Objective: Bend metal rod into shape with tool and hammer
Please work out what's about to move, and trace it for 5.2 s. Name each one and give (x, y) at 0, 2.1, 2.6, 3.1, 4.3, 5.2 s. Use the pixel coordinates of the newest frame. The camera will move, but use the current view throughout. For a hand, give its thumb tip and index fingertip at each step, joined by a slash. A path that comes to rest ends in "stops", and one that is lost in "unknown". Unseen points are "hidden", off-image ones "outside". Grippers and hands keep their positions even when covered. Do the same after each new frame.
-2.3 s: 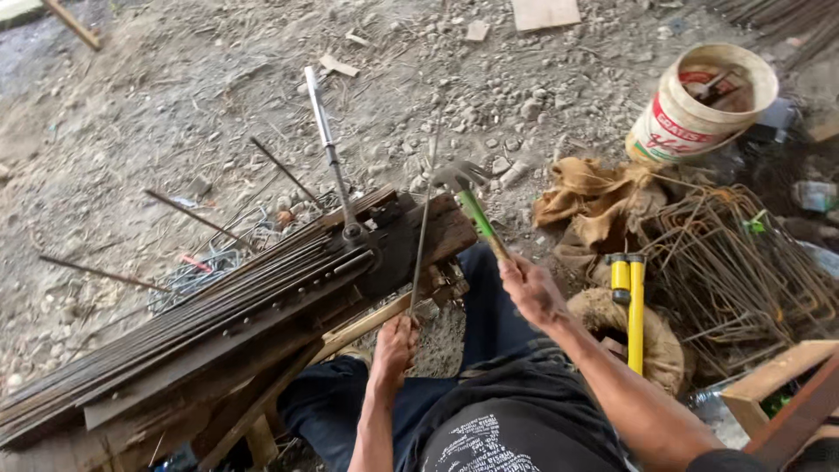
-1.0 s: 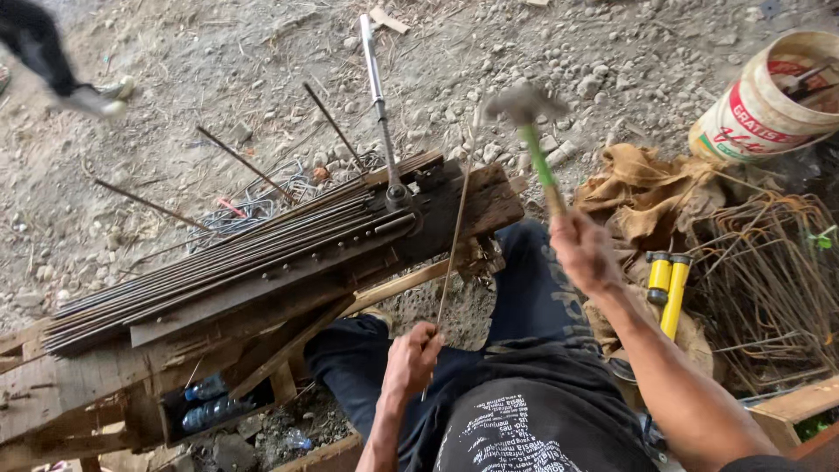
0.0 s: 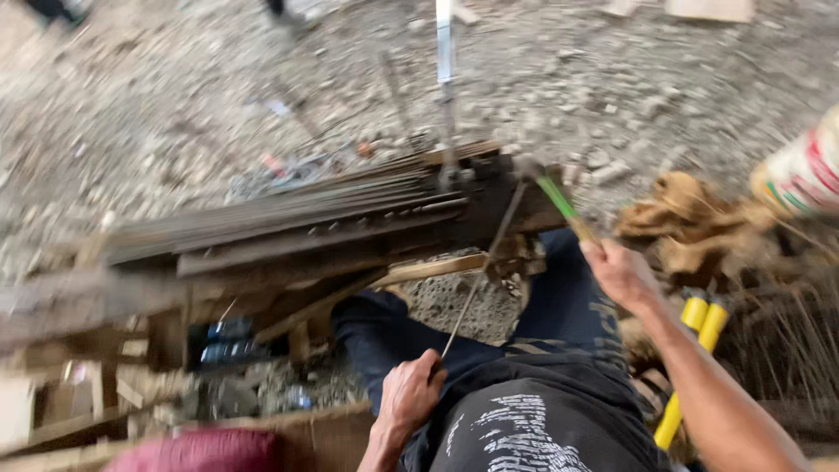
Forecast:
claw hammer with green handle: (564, 207) (184, 293) stops
thin steel rod: (480, 278) (519, 243) (489, 221) (430, 244) (353, 220) (343, 222)
left hand: (444, 373)/(434, 374) (417, 355)/(409, 360) (375, 311)/(365, 316) (287, 302)/(289, 315) (342, 231)/(329, 223) (347, 230)/(331, 224)

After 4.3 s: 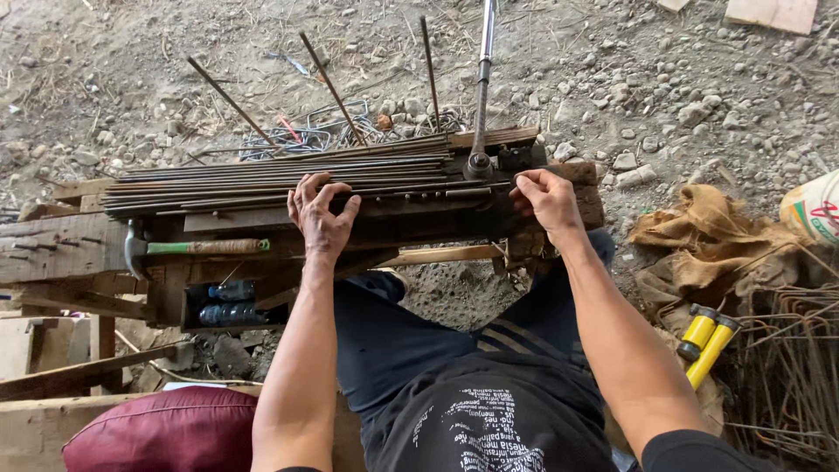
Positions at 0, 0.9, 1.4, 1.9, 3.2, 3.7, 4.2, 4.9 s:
thin steel rod: (374, 193) (364, 195) (361, 195) (358, 196) (329, 216) (328, 212) (328, 203) (327, 199)
metal bending lever with chrome handle: (484, 72) (484, 72) (484, 72) (484, 72) (607, 122) (600, 127) (619, 122) (668, 232)
right hand: (516, 180)/(513, 181) (509, 185)/(507, 186) (508, 182)/(507, 183) (505, 187)/(507, 188) (626, 95)/(629, 101) (631, 109)/(631, 113) (626, 126)/(632, 122) (657, 239)/(688, 258)

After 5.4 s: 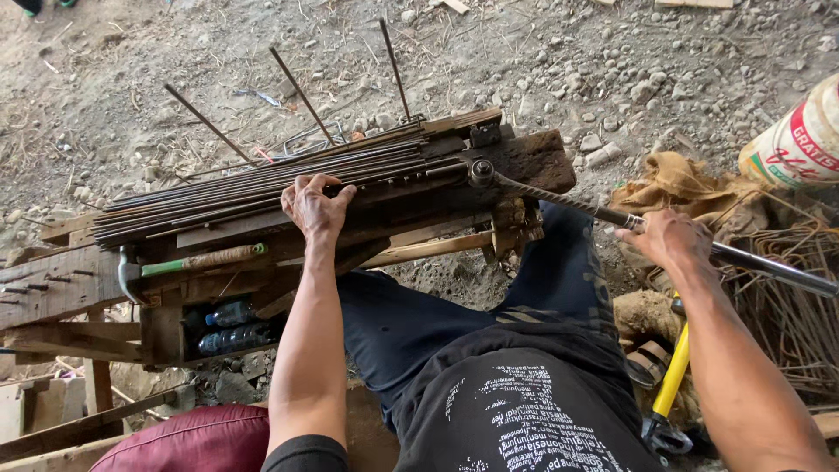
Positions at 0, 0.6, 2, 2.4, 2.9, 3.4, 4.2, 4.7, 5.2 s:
metal bending lever with chrome handle: (629, 222) (624, 190) (628, 177) (634, 180) (630, 175) (619, 182) (614, 171) (623, 197) (602, 137)
thin steel rod: hidden hidden (274, 161) (269, 159) (265, 163) (270, 178) hidden hidden hidden
left hand: (354, 188)/(339, 186) (344, 182)/(333, 183) (310, 154)/(312, 153) (298, 152)/(304, 149) (305, 161)/(298, 149) (308, 173)/(311, 166) (336, 190)/(334, 179) (355, 194)/(353, 183) (353, 191)/(354, 189)
right hand: (611, 231)/(648, 245) (623, 200)/(641, 191) (631, 189)/(640, 181) (633, 193)/(643, 179) (633, 181)/(636, 172) (625, 184)/(634, 189) (621, 182)/(630, 176) (603, 209)/(644, 219) (593, 156)/(599, 132)

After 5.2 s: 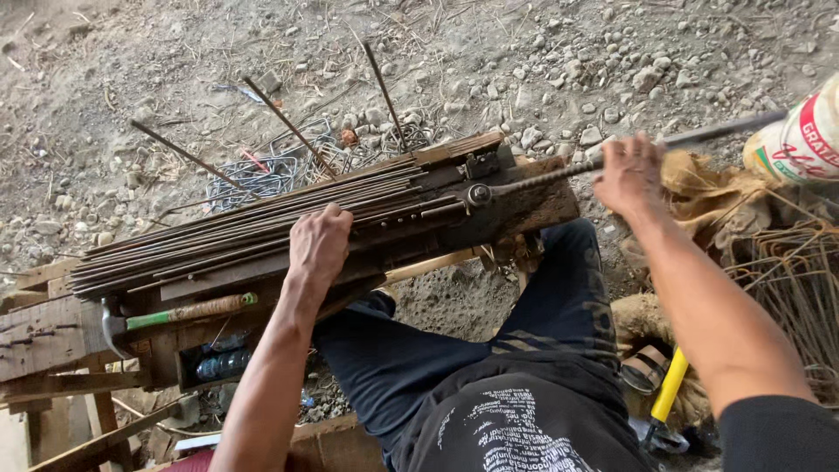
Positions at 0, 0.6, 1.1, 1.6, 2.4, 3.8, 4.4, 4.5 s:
thin steel rod: (308, 241) (302, 230) (298, 235) (445, 228) (512, 88) (519, 185) (541, 185) (543, 184)
metal bending lever with chrome handle: (610, 159) (434, 82) stops
left hand: (345, 230)/(347, 228) (343, 234)/(345, 231) (346, 227)/(355, 216) (465, 209)/(476, 192) (345, 272)/(348, 259) (357, 252)/(352, 232) stops
right hand: (599, 180)/(607, 154) (553, 190)/(559, 151) (548, 227)/(541, 210) (446, 284)/(424, 270) (576, 169)/(568, 161) (546, 182)/(542, 180) (458, 131)/(434, 126) (455, 128)/(426, 121)

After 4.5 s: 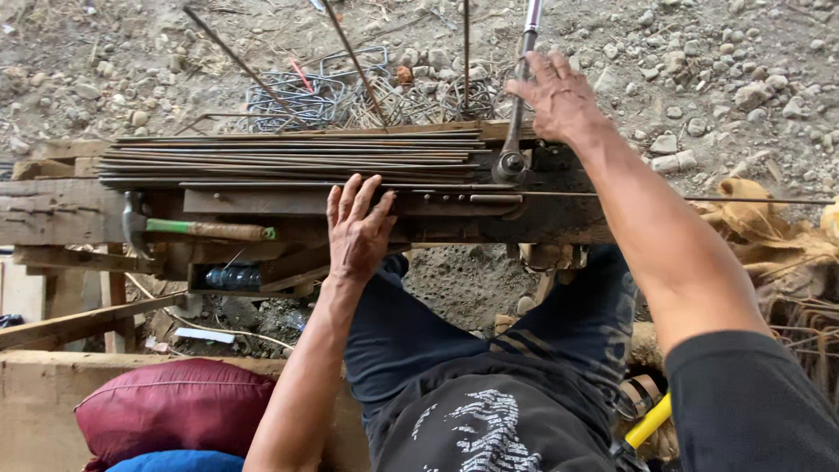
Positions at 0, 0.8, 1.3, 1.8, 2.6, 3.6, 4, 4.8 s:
thin steel rod: (613, 197) (572, 195) (577, 200) (555, 245) (531, 298) (521, 315) (521, 315) (557, 453)
metal bending lever with chrome handle: (528, 46) (670, 117) (674, 116) (695, 192) (694, 228) (689, 248) (690, 243) (692, 241)
left hand: (394, 216)/(393, 195) (391, 215)/(392, 197) (391, 216)/(391, 195) (393, 223)/(389, 195) (553, 415)/(550, 428) (537, 448)/(535, 453) (530, 458)/(529, 455) outside
right hand: (537, 107)/(507, 90) (681, 116)/(691, 114) (685, 124)/(708, 126) (699, 204)/(738, 208) (682, 243)/(730, 250) (681, 266)/(730, 247) (684, 260)/(736, 251) (696, 265)/(735, 266)

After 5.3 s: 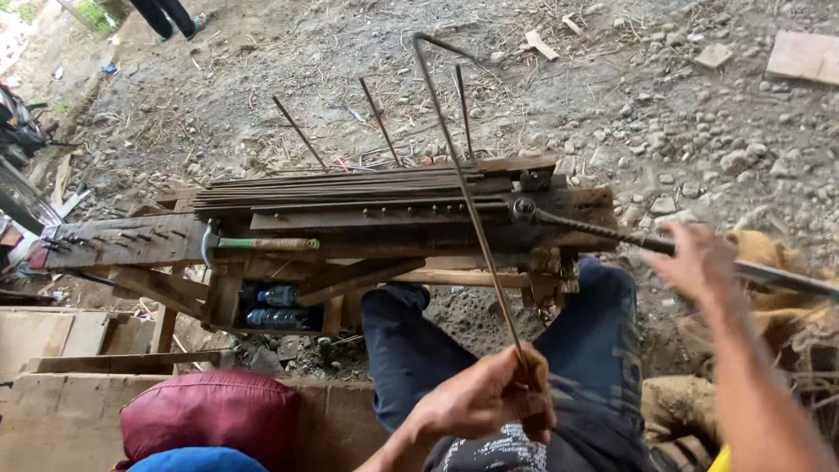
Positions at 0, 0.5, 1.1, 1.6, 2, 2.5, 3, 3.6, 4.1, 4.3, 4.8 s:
thin steel rod: (469, 203) (457, 204) (463, 194) (505, 164) (517, 201) (531, 206) (546, 205) (540, 207) stops
metal bending lever with chrome handle: (662, 245) (506, 109) (506, 109) (506, 109) (506, 109) (506, 109) (506, 109) (506, 109) (506, 109) (513, 110) (618, 150)
left hand: (544, 398)/(535, 386) (517, 352)/(513, 342) (522, 347)/(515, 337) (381, 254)/(392, 244) (416, 242)/(431, 245) (436, 254)/(450, 259) (455, 257)/(453, 233) (460, 258)/(458, 232) (459, 267)/(455, 235) stops
right hand: (640, 259)/(661, 232) (481, 276)/(475, 259) (487, 271)/(484, 259) (559, 253)/(549, 243) (608, 231)/(602, 234) (617, 226)/(615, 222) (596, 210)/(599, 216) (560, 208)/(567, 220) (522, 156)/(506, 159) (524, 162)/(510, 159) (631, 160)/(648, 164)

